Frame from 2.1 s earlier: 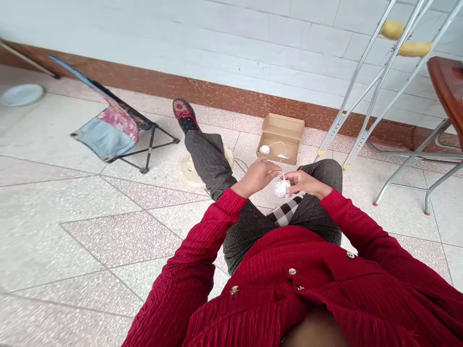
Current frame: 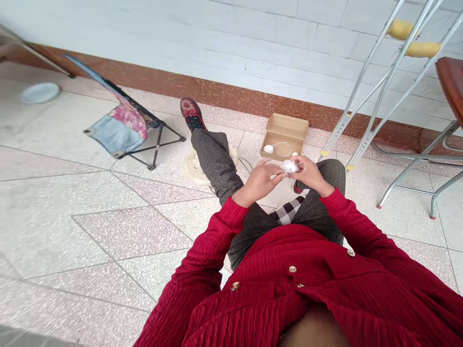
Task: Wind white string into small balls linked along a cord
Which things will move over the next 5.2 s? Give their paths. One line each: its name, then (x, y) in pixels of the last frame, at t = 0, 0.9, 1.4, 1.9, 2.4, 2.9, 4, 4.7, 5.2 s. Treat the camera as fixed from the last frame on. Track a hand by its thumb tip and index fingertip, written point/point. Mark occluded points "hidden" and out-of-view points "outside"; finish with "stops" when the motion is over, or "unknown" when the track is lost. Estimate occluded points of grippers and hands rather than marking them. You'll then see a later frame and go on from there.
large white string ball: (290, 167) (288, 183) (291, 170) (291, 172) (287, 163) hidden (295, 162) (295, 168) (287, 182)
right hand: (287, 174)/(289, 161) (292, 191)/(286, 178) (290, 179)/(289, 166) (295, 181)/(288, 161) (289, 171)/(289, 155) unknown

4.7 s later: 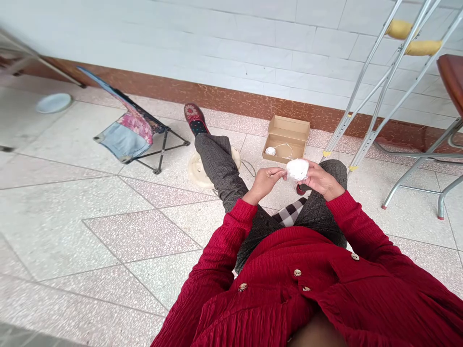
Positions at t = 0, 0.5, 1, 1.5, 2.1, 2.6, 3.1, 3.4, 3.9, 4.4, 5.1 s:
large white string ball: (297, 170) (289, 184) (296, 158) (295, 179) (286, 183) (297, 155) (291, 184) (303, 151) (291, 183) (294, 175) (297, 162)
left hand: (287, 172)/(287, 180) (288, 173)/(287, 177) (291, 184)/(292, 188) (285, 172)/(283, 182) (283, 167)/(283, 172) (287, 182)/(285, 191) (283, 176)/(281, 182) (291, 182)/(288, 190) (282, 169)/(282, 177) (288, 182)/(287, 188) (288, 184)/(285, 192)
right hand: (303, 172)/(296, 161) (293, 189)/(286, 176) (296, 166)/(300, 154) (302, 186)/(293, 168) (290, 190)/(282, 173) (294, 165)/(299, 150) (299, 191)/(287, 177) (303, 159)/(304, 146) (296, 192)/(288, 174) (292, 182)/(293, 170) (293, 172)/(299, 160)

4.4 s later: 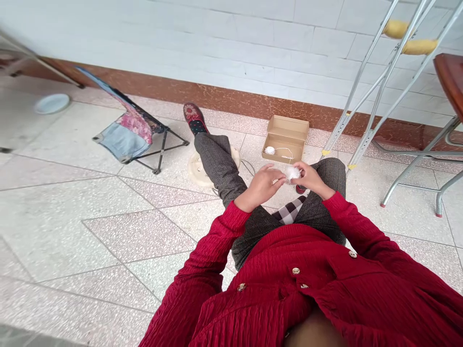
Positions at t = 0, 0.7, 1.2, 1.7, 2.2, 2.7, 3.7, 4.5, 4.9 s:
large white string ball: (292, 173) (296, 161) (295, 175) (286, 190) (302, 156) (285, 189) (291, 186) (289, 190) (296, 170)
right hand: (291, 180)/(292, 168) (292, 170)/(297, 158) (299, 180)/(292, 168) (290, 193)/(288, 183) (303, 163)/(301, 150) (288, 195)/(283, 182) (299, 191)/(288, 176) (294, 194)/(285, 183) (302, 173)/(295, 165)

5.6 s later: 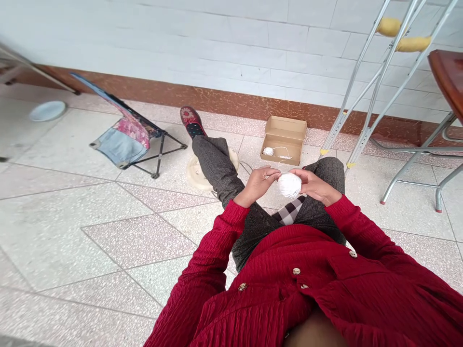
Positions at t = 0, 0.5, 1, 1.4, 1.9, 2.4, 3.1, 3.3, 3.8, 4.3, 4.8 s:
large white string ball: (289, 184) (296, 158) (289, 186) (294, 159) (286, 187) (295, 157) (287, 187) (288, 188) (292, 165) (289, 175) (292, 172)
left hand: (281, 174)/(281, 182) (287, 187)/(284, 196) (282, 175)/(283, 178) (285, 186)/(282, 194) (281, 177)/(281, 180) (286, 186)/(284, 193) (280, 179)/(279, 182) (278, 175)/(277, 181) (283, 185)/(281, 191) (279, 174)/(280, 180) (284, 182)/(283, 186)
right hand: (294, 192)/(287, 178) (293, 165)/(302, 154) (293, 194)/(288, 180) (294, 169)/(296, 152) (291, 195)/(283, 180) (293, 167)/(297, 156) (288, 194)/(284, 179) (293, 198)/(286, 180) (289, 173)/(292, 160) (294, 180)/(288, 168) (288, 178)/(292, 168)

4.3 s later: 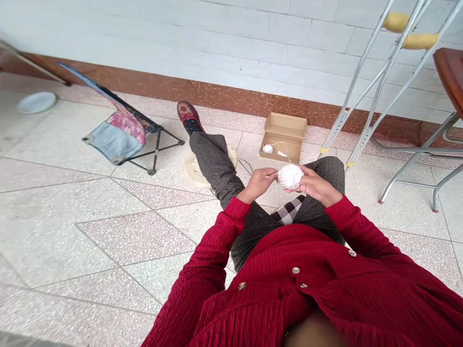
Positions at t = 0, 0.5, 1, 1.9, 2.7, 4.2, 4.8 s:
large white string ball: (290, 175) (292, 172) (300, 161) (293, 172) (290, 172) (284, 186) (297, 158)
left hand: (279, 174)/(280, 180) (284, 183)/(283, 187) (283, 181)/(282, 188) (283, 182)/(282, 188) (280, 181)/(280, 189) (283, 176)/(281, 179) (288, 191)/(286, 195)
right hand: (295, 181)/(289, 169) (288, 178)/(292, 168) (302, 165)/(298, 157) (299, 175)/(292, 165) (295, 177)/(290, 163) (287, 188)/(283, 181) (295, 167)/(301, 156)

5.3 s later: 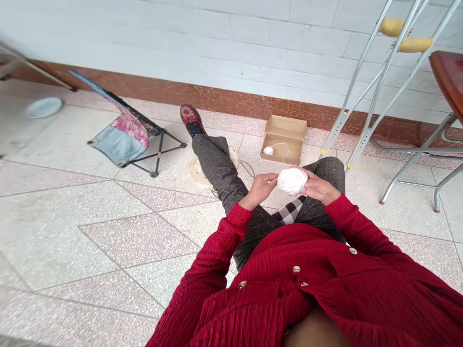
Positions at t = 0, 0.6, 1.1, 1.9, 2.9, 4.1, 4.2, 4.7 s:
large white string ball: (292, 180) (285, 193) (296, 167) (295, 159) (299, 161) (287, 196) (288, 194) (294, 174)
left hand: (283, 178)/(283, 184) (282, 178)/(283, 181) (287, 190)/(286, 196) (288, 190)/(286, 197) (290, 192)/(289, 199) (283, 182)/(283, 186) (283, 181)/(282, 186) (285, 189)/(284, 196)
right hand: (300, 185)/(290, 171) (292, 199)/(283, 186) (293, 173)/(299, 164) (297, 166)/(296, 153) (299, 171)/(302, 158) (294, 200)/(286, 189) (297, 201)/(287, 187) (293, 183)/(296, 169)

